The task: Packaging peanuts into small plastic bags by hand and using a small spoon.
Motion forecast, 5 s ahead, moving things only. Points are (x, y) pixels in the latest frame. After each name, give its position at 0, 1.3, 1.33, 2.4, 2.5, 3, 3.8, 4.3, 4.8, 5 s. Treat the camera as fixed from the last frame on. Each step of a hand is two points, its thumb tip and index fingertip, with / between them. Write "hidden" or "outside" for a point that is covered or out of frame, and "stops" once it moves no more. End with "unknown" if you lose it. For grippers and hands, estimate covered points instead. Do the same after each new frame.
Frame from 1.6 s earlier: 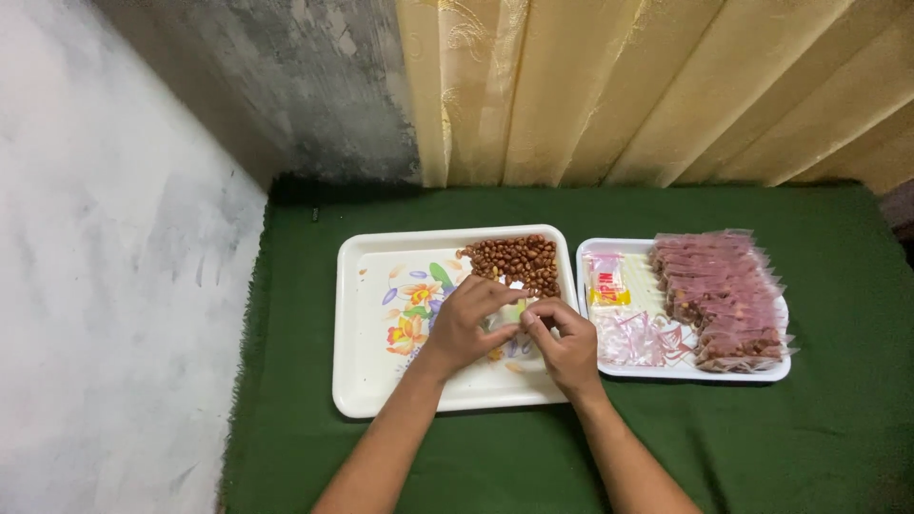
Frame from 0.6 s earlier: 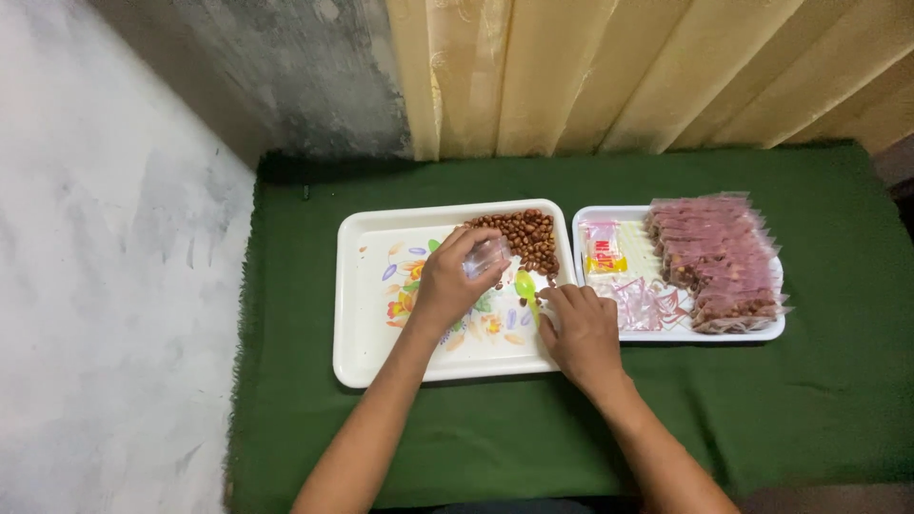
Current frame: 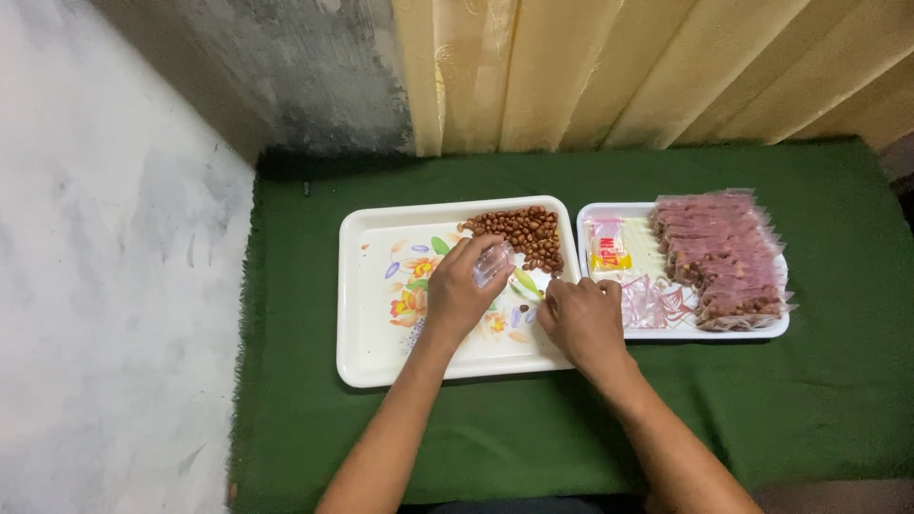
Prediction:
small clear plastic zip bag: (493, 263) (506, 247) (505, 248) (504, 249) (506, 252) (491, 233) (493, 240) (507, 253) (486, 237) (491, 244)
small green plastic spoon: (531, 286) (542, 278) (541, 278) (562, 251) (563, 245) (560, 248) (563, 245) (554, 243) (555, 264) (543, 269)
left hand: (512, 272)/(503, 242) (523, 258)/(517, 226) (522, 258)/(517, 227) (525, 262)/(515, 229) (525, 264)/(517, 230) (514, 247)/(500, 215) (515, 250)/(503, 219) (529, 264)/(522, 230) (511, 248)/(499, 217) (514, 254)/(502, 221)
right hand: (546, 305)/(554, 310) (559, 284)/(566, 291) (559, 285)/(566, 293) (578, 262)/(576, 260) (576, 256)/(576, 253) (572, 257)/(575, 260) (575, 253)/(577, 254) (572, 247)/(574, 246) (574, 268)/(574, 275) (559, 271)/(565, 289)

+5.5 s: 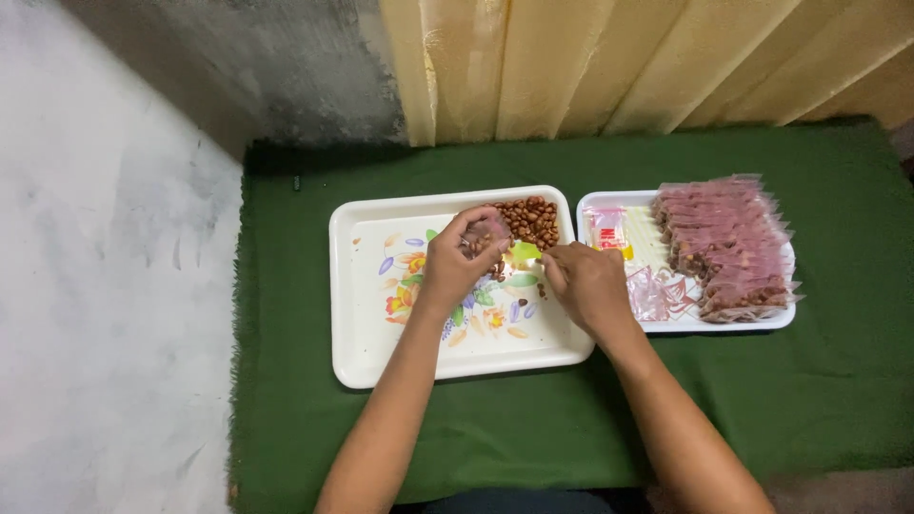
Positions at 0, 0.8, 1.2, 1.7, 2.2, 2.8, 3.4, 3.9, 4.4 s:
small clear plastic zip bag: (484, 236) (482, 233) (486, 238) (496, 246) (479, 230) (489, 238) (467, 225) (484, 236) (480, 230)
small green plastic spoon: (533, 253) (527, 247) (553, 247) (548, 234) (531, 250) (565, 234) (558, 231) (555, 259) (560, 266)
left hand: (508, 245)/(494, 212) (504, 241)/(492, 210) (507, 248)/(498, 217) (517, 260)/(511, 221) (503, 238)/(489, 205) (512, 248)/(503, 214) (479, 227)/(479, 204) (509, 250)/(494, 209) (500, 239)/(473, 192)
right hand: (548, 258)/(548, 261) (538, 249)/(548, 267) (567, 255)/(565, 255) (565, 242)/(565, 237) (544, 253)/(548, 267) (580, 242)/(576, 239) (574, 242)/(572, 236) (570, 269)/(567, 263) (575, 277)/(574, 270)

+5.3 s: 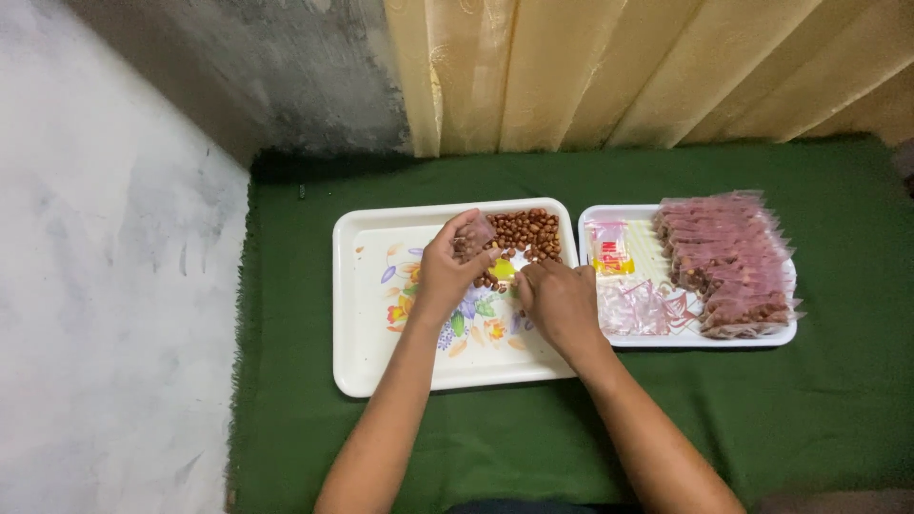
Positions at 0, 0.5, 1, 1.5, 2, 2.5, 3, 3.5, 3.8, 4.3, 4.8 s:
small clear plastic zip bag: (473, 238) (482, 247) (491, 253) (477, 244) (476, 245) (487, 253) (475, 244) (463, 239) (465, 237) (477, 243) (491, 255)
small green plastic spoon: (507, 270) (548, 260) (540, 246) (553, 257) (504, 276) (542, 251) (550, 253) (497, 293) (506, 267) (548, 253) (536, 252)
left hand: (501, 250)/(477, 213) (509, 258)/(493, 222) (516, 268)/(508, 228) (505, 256)/(489, 223) (500, 251)/(482, 222) (511, 262)/(500, 228) (500, 252)/(487, 222) (485, 236)/(471, 213) (485, 236)/(472, 215) (500, 252)/(482, 221) (514, 268)/(506, 233)
right hand: (521, 275)/(525, 285) (563, 271)/(561, 267) (553, 253)/(552, 249) (569, 274)/(567, 273) (519, 281)/(520, 286) (556, 263)/(554, 257) (561, 269)/(561, 264) (509, 300)/(508, 306) (518, 275)/(520, 283) (559, 265)/(557, 263) (549, 265)/(546, 254)

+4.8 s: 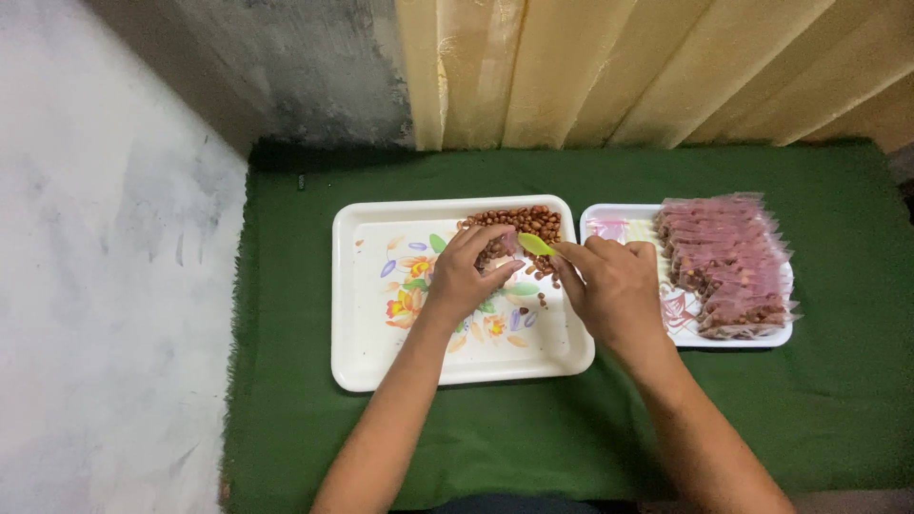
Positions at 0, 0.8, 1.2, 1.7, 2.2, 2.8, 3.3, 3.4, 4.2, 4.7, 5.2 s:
small clear plastic zip bag: (498, 250) (481, 232) (466, 231) (460, 230) (459, 229) (462, 230) (467, 230) (467, 231) (475, 233) (480, 236) (491, 246)
small green plastic spoon: (544, 248) (556, 275) (538, 284) (499, 296) (504, 259) (532, 288) (557, 314) (555, 296) (524, 266) (534, 263) (557, 250)
left hand: (521, 263)/(514, 228) (488, 232)/(489, 214) (472, 221)/(470, 212) (480, 227)/(470, 204) (475, 224)/(469, 202) (477, 225)/(473, 205) (480, 226)/(477, 206) (480, 226)/(477, 207) (498, 241)/(482, 207) (505, 245)/(489, 209) (515, 257)/(506, 218)
right hand: (557, 261)/(554, 251) (575, 288)/(570, 279) (558, 291)/(554, 288) (515, 303)/(513, 311) (519, 271)/(520, 287) (550, 292)/(546, 294) (579, 309)/(584, 320) (580, 296)/(581, 304) (538, 277)/(537, 273) (545, 271)/(545, 267) (570, 265)/(567, 252)

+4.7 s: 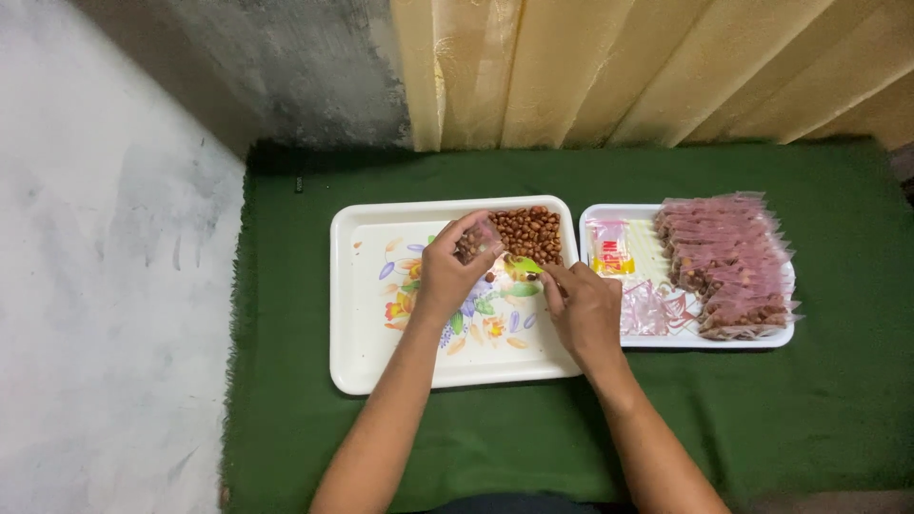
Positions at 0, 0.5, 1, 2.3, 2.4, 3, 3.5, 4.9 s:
small clear plastic zip bag: (478, 241) (490, 250) (494, 260) (505, 248) (505, 248) (520, 258) (517, 252) (515, 260)
small green plastic spoon: (533, 267) (555, 255) (538, 254) (529, 301) stops
left hand: (504, 249)/(487, 214) (513, 261)/(504, 222) (519, 272)/(517, 231) (513, 270)/(508, 223) (513, 270)/(508, 223) (517, 267)/(521, 245) (511, 259)/(516, 242) (519, 265)/(517, 242)
right hand: (545, 275)/(545, 271) (570, 269)/(566, 256) (555, 266)/(547, 253) (526, 265)/(536, 225) (527, 264)/(538, 228) (525, 263)/(534, 234) (526, 266)/(538, 233) (525, 264)/(522, 260)

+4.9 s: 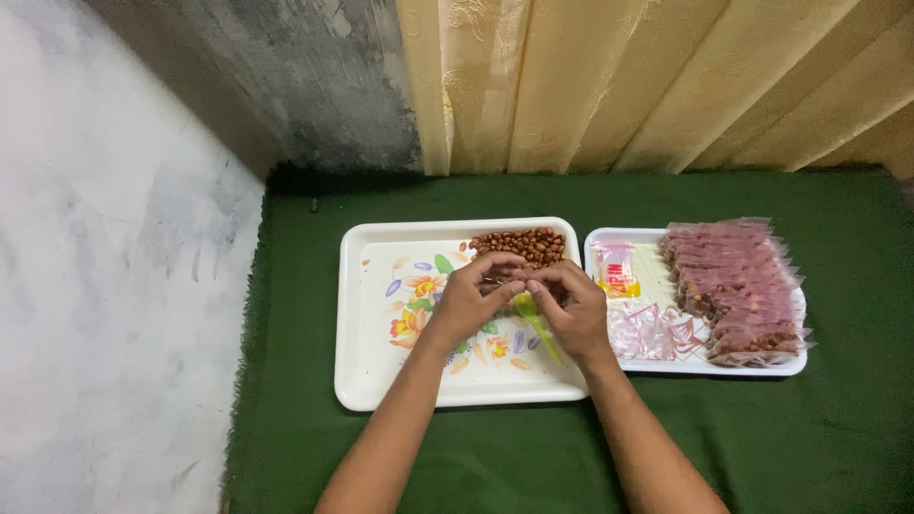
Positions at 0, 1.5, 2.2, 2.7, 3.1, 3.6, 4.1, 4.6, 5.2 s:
small clear plastic zip bag: (521, 280) (725, 304) (722, 309) (713, 308) (721, 309) stops
right hand: (530, 284)/(527, 280) (720, 307)/(712, 291) (722, 308)/(707, 301) (715, 304)/(708, 291) (675, 355)/(676, 340) (675, 353)/(683, 340) (675, 348)/(669, 321) (677, 342)/(666, 309) (668, 322)/(656, 293)

